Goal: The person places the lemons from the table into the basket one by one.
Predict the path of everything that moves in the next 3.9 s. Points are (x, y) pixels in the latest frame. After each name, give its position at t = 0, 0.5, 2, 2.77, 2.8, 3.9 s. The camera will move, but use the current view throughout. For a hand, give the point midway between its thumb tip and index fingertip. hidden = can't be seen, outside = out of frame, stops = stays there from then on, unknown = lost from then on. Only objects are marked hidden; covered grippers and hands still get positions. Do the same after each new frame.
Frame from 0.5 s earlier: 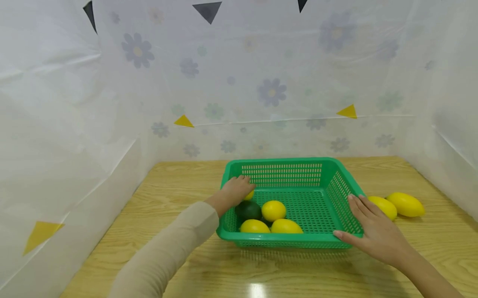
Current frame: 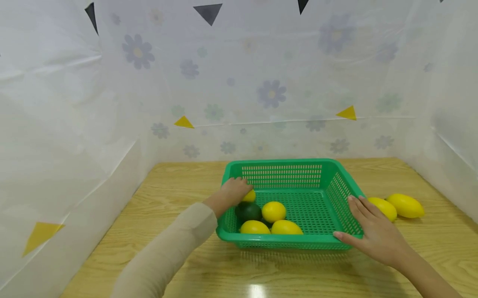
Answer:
left hand: (248, 194) (250, 187) (248, 198) (252, 206) (252, 206) unknown

